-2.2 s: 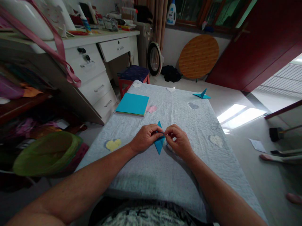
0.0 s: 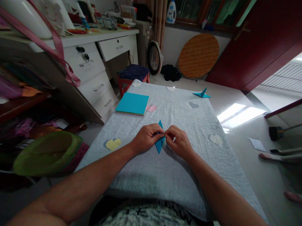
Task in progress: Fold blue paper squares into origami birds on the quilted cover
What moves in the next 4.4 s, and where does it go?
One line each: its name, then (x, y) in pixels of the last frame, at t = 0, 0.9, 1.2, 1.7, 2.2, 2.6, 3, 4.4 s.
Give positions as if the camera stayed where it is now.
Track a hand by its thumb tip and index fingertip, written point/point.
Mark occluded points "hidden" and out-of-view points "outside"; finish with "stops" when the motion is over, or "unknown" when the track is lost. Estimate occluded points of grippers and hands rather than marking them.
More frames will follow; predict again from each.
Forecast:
left hand: (164, 135)/(164, 138) (164, 138)/(163, 138) (163, 135)/(162, 134) (161, 130)/(159, 124) (162, 133)/(164, 134) (164, 133)/(162, 132) (162, 130)/(160, 134) (161, 129)/(159, 131)
right hand: (167, 135)/(166, 140) (167, 134)/(167, 137) (171, 131)/(171, 137) (176, 127)/(170, 128) (165, 139)/(162, 138) (165, 135)/(167, 139) (162, 138)/(162, 140) (162, 138)/(164, 141)

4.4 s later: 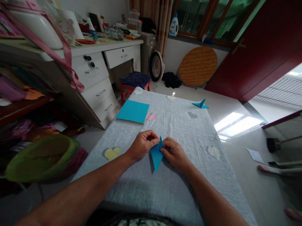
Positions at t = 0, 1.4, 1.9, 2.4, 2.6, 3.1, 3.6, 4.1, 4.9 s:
blue origami bird: (158, 154) (204, 120) (201, 124) (207, 111) (205, 108) (204, 109) stops
left hand: (160, 140)/(158, 142) (159, 143)/(159, 133) (159, 144)/(160, 134) (159, 145)/(160, 136) (159, 146)/(160, 137) (160, 147)/(161, 138) (160, 148)/(161, 138) (159, 147)/(161, 140) (138, 124)/(140, 120)
right hand: (161, 149)/(163, 153) (207, 122)/(205, 124) (198, 133)/(197, 128) (203, 117)/(206, 114) (200, 114)/(203, 112) (199, 114)/(201, 114) (199, 113)/(200, 113) (199, 113)/(199, 114) (172, 141)/(169, 132)

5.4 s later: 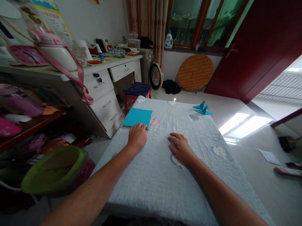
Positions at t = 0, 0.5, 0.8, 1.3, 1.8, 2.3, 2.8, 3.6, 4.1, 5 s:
blue paper square: (138, 117) (138, 117) (138, 117) (138, 117) (138, 117) (138, 117) (141, 118) (140, 118) (141, 118) (150, 123)
left hand: (145, 132)/(147, 129) (147, 127)/(144, 124) (146, 127)/(145, 126) (145, 128)/(145, 127) (145, 127)/(145, 126) (144, 125)/(145, 126) (145, 127)/(144, 128) (148, 128)/(146, 128) (147, 126)/(147, 128) (141, 121)/(137, 116)
right hand: (170, 145)/(167, 139) (171, 145)/(167, 139) (171, 146)/(167, 139) (171, 146)/(167, 139) (171, 146)/(167, 139) (171, 146)/(167, 139) (171, 146)/(167, 139) (162, 140)/(159, 137) (152, 120)/(151, 125) (157, 123)/(161, 128)

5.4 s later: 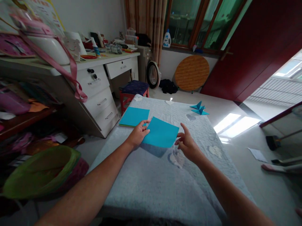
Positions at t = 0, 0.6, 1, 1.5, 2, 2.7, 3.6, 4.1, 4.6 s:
blue paper square: (161, 132) (165, 146) (165, 146) (164, 149) stops
left hand: (150, 130)/(150, 122) (153, 144)/(158, 133) (157, 156)/(157, 158) (153, 151)/(156, 142) (152, 150)/(157, 147) (152, 149)/(157, 146) (153, 153)/(158, 150) stops
right hand: (178, 143)/(180, 124) (178, 154)/(170, 150) (177, 156)/(172, 155) (176, 151)/(175, 147) (177, 151)/(173, 150) stops

